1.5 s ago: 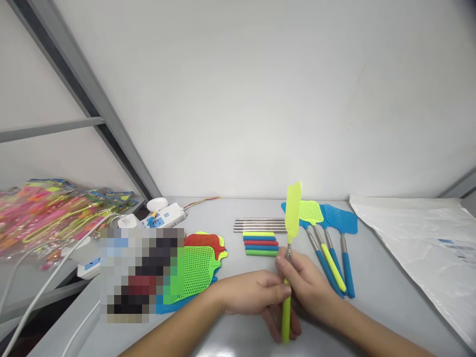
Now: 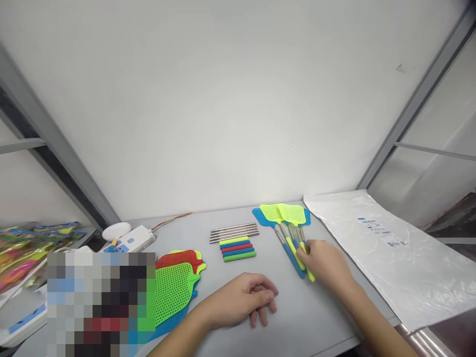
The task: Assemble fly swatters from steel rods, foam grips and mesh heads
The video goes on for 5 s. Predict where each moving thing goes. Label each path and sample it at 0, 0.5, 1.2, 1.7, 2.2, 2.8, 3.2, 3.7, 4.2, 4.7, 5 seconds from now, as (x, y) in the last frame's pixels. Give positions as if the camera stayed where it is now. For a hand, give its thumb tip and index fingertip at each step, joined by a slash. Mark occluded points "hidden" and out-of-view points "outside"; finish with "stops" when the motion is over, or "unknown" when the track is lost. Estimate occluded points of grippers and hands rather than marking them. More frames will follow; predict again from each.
yellow fly swatter: (291, 227) (296, 224) (304, 215) (302, 223) (298, 225) stops
telescopic steel rod: (234, 227) (234, 227) (234, 227) (234, 227) (234, 227) (234, 227) (234, 227) (234, 227) (234, 227) (228, 229) (236, 217)
left hand: (277, 294)/(277, 297) (276, 291)/(276, 295) (274, 289)/(275, 294) (273, 289)/(275, 293) (273, 287)/(275, 291) (274, 287)/(276, 291) (304, 286)/(296, 254) (311, 282)/(300, 254) (267, 295)/(257, 285) (256, 294)/(245, 285) (243, 278)/(237, 275)
right hand: (302, 246)/(309, 259) (299, 239)/(306, 249) (301, 229)/(300, 238) (302, 237)/(304, 236) (300, 239)/(301, 236) (303, 234)/(302, 231) (310, 244)/(309, 236) (311, 248)/(306, 239) (269, 250)/(266, 248) (225, 228)/(226, 231) (231, 219)/(229, 220)

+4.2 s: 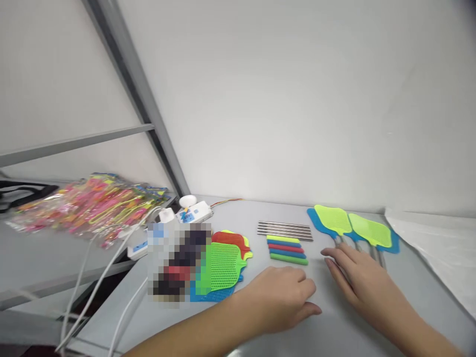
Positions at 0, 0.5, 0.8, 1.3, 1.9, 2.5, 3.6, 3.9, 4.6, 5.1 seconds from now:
telescopic steel rod: (284, 223) (277, 222) (287, 212) (374, 247) (381, 257) (377, 262) (326, 270) (323, 269) (342, 271) (339, 252)
green foam grip: (289, 259) (289, 259) (289, 259) (287, 258) (297, 267) (306, 281) (308, 289) (309, 290) (318, 295) (319, 268)
left hand: (321, 314)/(307, 295) (304, 305)/(292, 289) (289, 280)/(283, 274) (274, 263)/(275, 261) (282, 272)/(288, 276) (316, 292)/(310, 293) (316, 301)/(320, 285) (317, 301)/(320, 273) (326, 312)/(317, 296) (307, 283)/(294, 297)
right hand: (329, 263)/(322, 258) (273, 220)/(274, 222) (281, 212)/(278, 212) (399, 240)/(371, 252) (425, 243)/(398, 274) (422, 239)/(402, 274) (321, 254)/(313, 280) (314, 255)/(312, 283) (342, 249)/(342, 283) (346, 226)/(342, 248)

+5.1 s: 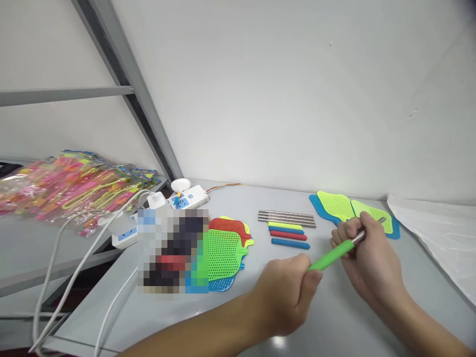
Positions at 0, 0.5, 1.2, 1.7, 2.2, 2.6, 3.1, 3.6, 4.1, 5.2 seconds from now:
telescopic steel rod: (355, 240) (352, 244) (358, 243) (354, 241) (349, 244) (348, 244) (374, 240) (352, 238) (349, 241) (334, 242)
green foam grip: (330, 257) (329, 259) (336, 258) (335, 255) (328, 256) (326, 256) (336, 255) (333, 257) (338, 267) (315, 263)
left hand: (318, 273)/(303, 287) (317, 271)/(304, 286) (320, 274)/(307, 286) (310, 265)/(309, 269) (308, 256)/(305, 262) (308, 253)/(303, 261) (317, 270)/(314, 273) (316, 278)/(307, 286) (331, 293)/(317, 300) (319, 264)/(320, 277)
right hand: (360, 211)/(355, 236) (359, 219)/(353, 241) (372, 214)/(355, 237) (354, 223)/(344, 241) (340, 230)/(339, 254) (336, 235)/(335, 257) (390, 217)/(376, 245) (366, 210)/(354, 233) (347, 216)/(345, 239) (336, 231)/(321, 229)

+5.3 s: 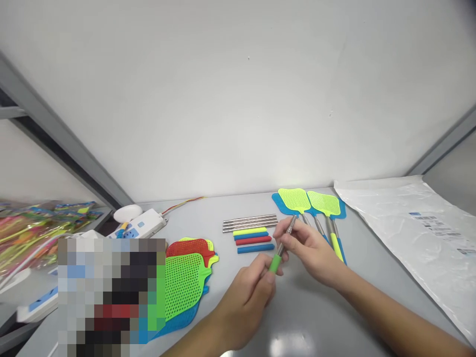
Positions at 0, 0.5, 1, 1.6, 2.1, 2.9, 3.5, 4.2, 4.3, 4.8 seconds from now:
telescopic steel rod: (283, 245) (229, 234) (187, 224) (221, 227) (274, 265) (278, 270) (275, 266) (281, 260) (284, 259) (287, 255)
green foam grip: (273, 268) hidden hidden (219, 278) hidden hidden hidden (235, 343) (237, 345) (220, 342)
green mesh swatter head: (179, 284) (179, 284) (176, 291) (286, 211) (296, 215) (298, 216) (299, 220) (317, 200) (321, 197) (341, 191)
left hand: (273, 268)/(280, 280) (225, 242)/(240, 254) (188, 228)/(201, 233) (225, 230)/(232, 238) (277, 271)/(283, 286) (279, 273)/(286, 292) (274, 268)/(276, 291) (280, 268)/(278, 295) (280, 272)/(279, 297) (280, 269)/(273, 298)
right hand: (279, 237)/(276, 240) (257, 252)/(253, 255) (219, 279)/(222, 292) (303, 234)/(308, 242) (296, 229)/(297, 234) (294, 232)/(302, 256) (288, 239)/(305, 263) (307, 213)/(323, 234) (314, 207)/(327, 230) (307, 218)/(303, 237)

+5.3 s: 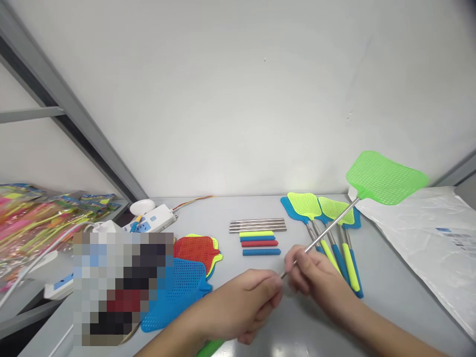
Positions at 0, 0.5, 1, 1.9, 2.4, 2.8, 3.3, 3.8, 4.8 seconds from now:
telescopic steel rod: (297, 261) (312, 251) (331, 229) (362, 213) (363, 212) (360, 213) (347, 218) (329, 226) (283, 247)
green foam grip: (214, 345) (210, 345) (205, 332) (226, 302) (250, 275) (258, 275) (259, 272) (250, 270) (242, 264)
green mesh swatter head: (385, 178) (425, 163) (434, 153) (454, 134) (460, 137) (465, 145) (448, 157) (429, 175) (357, 219)
left hand: (284, 276)/(275, 304) (285, 277)/(278, 305) (278, 277)/(274, 305) (275, 279)/(273, 304) (268, 272)/(266, 293) (275, 272)/(276, 293) (271, 266)/(269, 290) (262, 263)/(252, 288) (252, 259)/(241, 284)
right hand: (298, 247)/(289, 271) (296, 253)/(289, 272) (317, 232)/(308, 247) (324, 229)/(310, 246) (348, 210)/(336, 223) (333, 219)/(324, 237) (353, 204)/(342, 217) (347, 207)/(331, 215) (335, 220)/(323, 233)

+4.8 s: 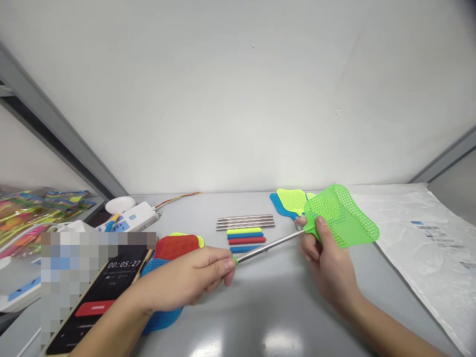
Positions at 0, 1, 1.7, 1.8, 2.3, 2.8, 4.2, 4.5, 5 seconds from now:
telescopic steel rod: (269, 246) (274, 245) (285, 237) (286, 240) (287, 238) (334, 219) (316, 226) (312, 223) (312, 223)
green foam grip: (227, 265) (248, 281) (282, 292) (282, 289) (284, 284) (350, 246) (336, 267) (332, 272) hidden
green mesh swatter head: (341, 216) (307, 201) (292, 184) (294, 186) (289, 181) (315, 180) (306, 199) stops
left hand: (237, 259)/(226, 285) (261, 259)/(266, 282) (289, 309)/(290, 323) (290, 312)/(286, 321) (293, 311)/(289, 319) (290, 305)/(287, 317) (287, 298)/(287, 311) (287, 300)/(287, 312) (294, 322)/(289, 331)
right hand: (320, 217)/(309, 230) (290, 235)/(271, 234) (286, 241)/(271, 256) (281, 246)/(269, 256) (277, 249)/(286, 271) (332, 228)/(337, 218) (320, 224)/(324, 224) (306, 223)/(306, 226) (247, 215)/(250, 216)

